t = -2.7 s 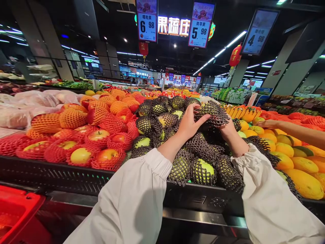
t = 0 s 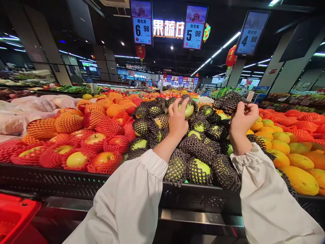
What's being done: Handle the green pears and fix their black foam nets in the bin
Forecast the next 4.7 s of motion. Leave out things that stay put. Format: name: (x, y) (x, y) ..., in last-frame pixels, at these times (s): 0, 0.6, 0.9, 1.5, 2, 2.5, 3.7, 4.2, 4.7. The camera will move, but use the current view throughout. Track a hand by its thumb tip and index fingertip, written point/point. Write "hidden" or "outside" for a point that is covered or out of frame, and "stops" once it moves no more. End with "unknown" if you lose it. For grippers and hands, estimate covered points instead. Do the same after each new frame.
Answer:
empty black foam net: (230, 103) (211, 112) (200, 118) (198, 112) (196, 117) (209, 110) hidden hidden hidden
left hand: (183, 119)/(189, 101) (193, 120)/(189, 115) (204, 125)/(199, 122) (197, 122)/(194, 120) (184, 110)/(184, 116) (199, 129)/(201, 127) (206, 123)/(200, 134) stops
right hand: (241, 102)/(242, 108) (221, 109)/(225, 109) (202, 119)/(205, 120) (200, 128)/(193, 114) (203, 118)/(200, 113) (213, 104)/(208, 110) unknown

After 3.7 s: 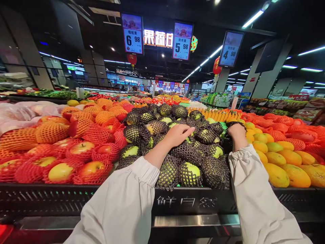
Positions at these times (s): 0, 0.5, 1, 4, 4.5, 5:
green pear in black foam net: hidden hidden hidden (197, 127) (187, 119) (192, 123)
left hand: (195, 128)/(190, 138) (194, 128)/(190, 138) (195, 128)/(190, 138) (197, 131)/(188, 118) (170, 109)/(183, 114) (188, 116)/(194, 124)

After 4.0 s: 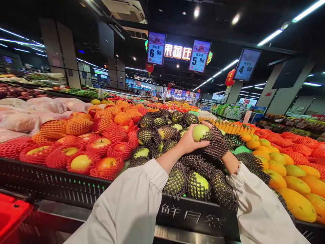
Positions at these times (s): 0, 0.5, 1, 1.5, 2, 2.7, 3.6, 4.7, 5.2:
green pear in black foam net: (208, 138) (199, 128) (204, 133) (205, 132) (205, 129) (209, 129) (268, 138) (236, 145) hidden
left hand: (209, 142)/(200, 127) (184, 117)/(195, 122) (200, 125)/(205, 133) (198, 123)/(194, 119) (208, 133)/(197, 119) (208, 143)/(194, 111) (203, 134)/(195, 117) (204, 134)/(199, 121) (204, 134)/(200, 124)

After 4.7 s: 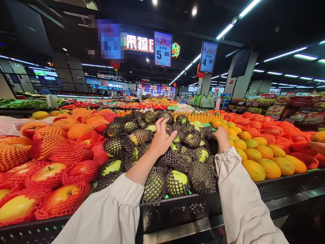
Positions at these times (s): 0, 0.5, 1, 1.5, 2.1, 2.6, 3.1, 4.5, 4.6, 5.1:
green pear in loose black net: hidden hidden hidden hidden (206, 112) (177, 129) (174, 129) (182, 136) (180, 135) (185, 127)
left hand: (176, 131)/(170, 119) (176, 131)/(171, 121) (175, 131)/(172, 122) (176, 131)/(172, 123) (178, 133)/(176, 121) (181, 140)/(173, 119) (180, 140)/(169, 120) (184, 147)/(180, 125) (183, 146)/(180, 123) (176, 134)/(175, 131)
right hand: (212, 133)/(213, 128) (203, 132)/(201, 130) (202, 138)/(202, 124) (201, 135)/(200, 127) (204, 117)/(210, 106) (179, 132)/(179, 126) (194, 129)/(187, 123) (187, 125)/(186, 126) (186, 131)/(184, 126) (185, 127)/(184, 124)

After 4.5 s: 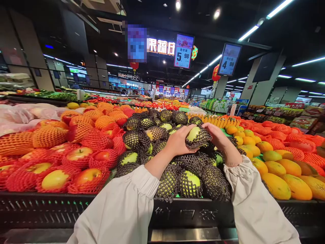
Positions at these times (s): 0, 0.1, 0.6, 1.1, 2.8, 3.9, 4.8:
green pear in loose black net: (198, 137) (196, 136) (202, 128) (201, 127) (226, 147) hidden hidden
left hand: (199, 149)/(197, 126) (198, 148)/(197, 124) (193, 135)/(192, 131) (188, 129)/(185, 127) (192, 133)/(189, 139) (193, 128)/(188, 133) (195, 134)/(191, 135)
right hand: (206, 127)/(202, 128) (204, 132)/(200, 127) (203, 128)/(201, 125) (204, 127)/(202, 125) (219, 152)/(224, 137) unknown

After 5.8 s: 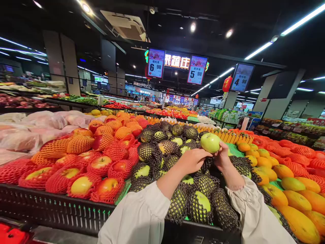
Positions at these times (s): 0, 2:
bare green pear: (210, 142) (193, 142)
black foam net: (206, 163) (198, 152)
right hand: (219, 140)/(211, 139) (212, 144)/(209, 147)

